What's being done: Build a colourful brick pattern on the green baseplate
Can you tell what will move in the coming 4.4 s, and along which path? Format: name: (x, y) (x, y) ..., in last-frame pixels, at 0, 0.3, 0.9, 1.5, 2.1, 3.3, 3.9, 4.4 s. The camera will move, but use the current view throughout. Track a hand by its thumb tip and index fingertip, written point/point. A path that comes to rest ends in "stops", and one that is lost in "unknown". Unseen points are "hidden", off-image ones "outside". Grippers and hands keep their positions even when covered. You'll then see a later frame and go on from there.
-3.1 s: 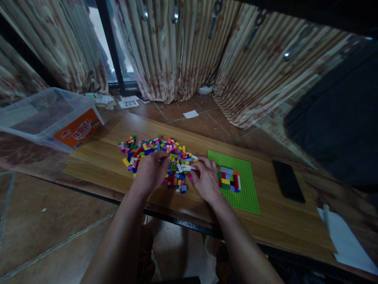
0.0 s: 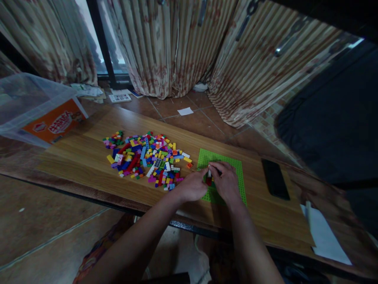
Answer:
left hand: (204, 187)/(214, 172) (205, 188)/(212, 172) (193, 170)/(199, 159) (156, 146)/(157, 139) (163, 162)/(166, 155) (169, 166)/(169, 164) (161, 159)/(167, 155) (158, 158)/(165, 155)
right hand: (211, 167)/(208, 164) (211, 168)/(208, 165) (232, 164)/(226, 161) (182, 182)/(177, 180) (172, 186)/(169, 181) (183, 181)/(178, 178) (177, 179)/(173, 173) (173, 175)/(167, 172)

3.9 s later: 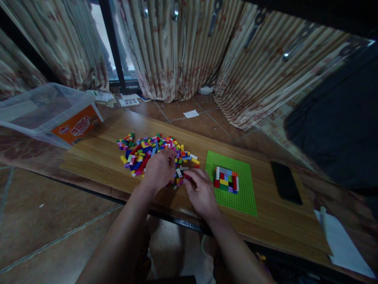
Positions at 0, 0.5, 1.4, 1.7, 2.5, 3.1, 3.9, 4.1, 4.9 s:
short white brick: hidden (181, 171) (227, 173) (222, 175) stops
left hand: (170, 159)/(176, 156) (168, 158)/(174, 156) (184, 165)/(190, 162) (212, 186)/(214, 169) (214, 190)/(212, 167) (213, 188)/(210, 166) (169, 144)/(162, 137) (170, 145)/(164, 138) (157, 173)/(158, 174)
right hand: (186, 179)/(182, 173) (182, 175)/(176, 172) (232, 175)/(228, 172) (228, 177)/(223, 173) (224, 176)/(219, 174) (238, 172)/(233, 170) (232, 169)/(229, 167) (209, 170)/(204, 167) (165, 195)/(162, 187)

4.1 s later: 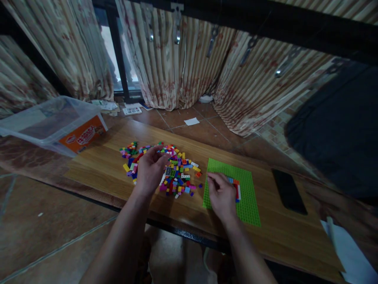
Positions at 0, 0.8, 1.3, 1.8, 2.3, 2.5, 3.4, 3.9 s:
left hand: (172, 154)/(166, 147) (159, 181)/(159, 182) (161, 181)/(161, 182) (162, 180)/(163, 181) (162, 179)/(162, 181) (163, 178)/(161, 181) (190, 184)/(192, 187) (192, 188)/(192, 190)
right hand: (210, 178)/(205, 175) (166, 204)/(164, 196) (184, 191)/(174, 187) (184, 188)/(177, 183) (185, 188)/(179, 183) (185, 186)/(180, 182) (193, 180)/(191, 175) (195, 182)/(193, 178)

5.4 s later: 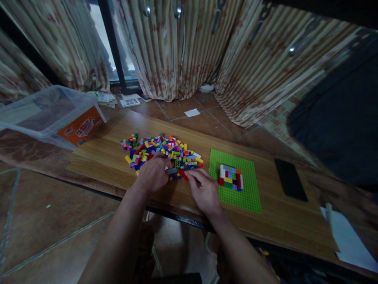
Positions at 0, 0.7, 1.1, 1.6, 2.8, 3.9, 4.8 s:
grey brick: (172, 171) hidden hidden (199, 178) (225, 180) hidden (224, 180)
left hand: (165, 173)/(172, 171) (174, 172)/(173, 175) (173, 168)/(172, 169) (196, 181)/(198, 182) (220, 190)/(222, 173) (222, 190)/(224, 173) (221, 190)/(221, 171)
right hand: (191, 175)/(184, 175) (191, 176)/(184, 175) (191, 175)/(185, 174) (202, 182)/(197, 175) (229, 183)/(225, 180) (243, 179)/(238, 176) (227, 183)/(225, 181)

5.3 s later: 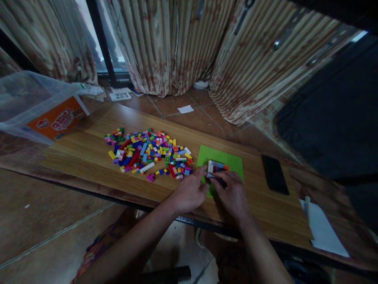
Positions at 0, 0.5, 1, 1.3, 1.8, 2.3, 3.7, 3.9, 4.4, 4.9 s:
grey brick: (210, 175) (183, 183) stops
small yellow brick: hidden hidden hidden hidden hidden (176, 158) (186, 167) (200, 163) (214, 170) hidden
red brick: hidden hidden hidden hidden hidden (172, 161) hidden (183, 164) (181, 166) (181, 166)
left hand: (207, 186)/(210, 167) (168, 155)/(171, 145) (97, 147)/(100, 141) (122, 159)/(117, 154) (132, 153)/(133, 153) (175, 163)/(176, 162) (190, 160)/(187, 164) (186, 159)/(186, 159) (181, 156)/(186, 165) (183, 156)/(185, 166)
right hand: (212, 179)/(212, 178) (184, 186)/(184, 184) (181, 184)/(181, 182) (180, 185)/(179, 184) (182, 181)/(180, 182) (187, 172)/(187, 164) (186, 170)/(185, 167) (198, 167)/(197, 161) (215, 172)/(213, 167) (211, 173)/(208, 178)

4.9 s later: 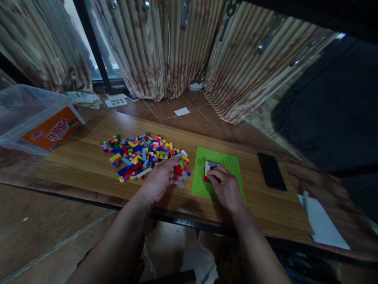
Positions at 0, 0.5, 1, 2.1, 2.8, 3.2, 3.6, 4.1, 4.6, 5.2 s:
red brick: (178, 170) (179, 170) (183, 174) (186, 180) (166, 166) (167, 165) hidden hidden hidden hidden
small lime green brick: hidden (182, 164) (187, 170) (192, 177) (189, 173) (182, 171) hidden hidden hidden hidden
left hand: (179, 159)/(182, 169) (182, 159)/(182, 170) (186, 159)/(192, 172) (196, 171)/(195, 181) (174, 166)/(176, 167) (168, 167)/(172, 159) (157, 159)/(162, 155) (112, 163)/(113, 157) (120, 160)/(120, 159) (140, 150)/(138, 149)
right hand: (209, 175)/(206, 179) (208, 173)/(205, 179) (207, 171)/(203, 168) (190, 180)/(190, 175) (189, 176)/(186, 169) (184, 176)/(181, 169) (186, 178)/(181, 171) (185, 178)/(180, 174) (185, 178)/(180, 175) (185, 180)/(178, 177)

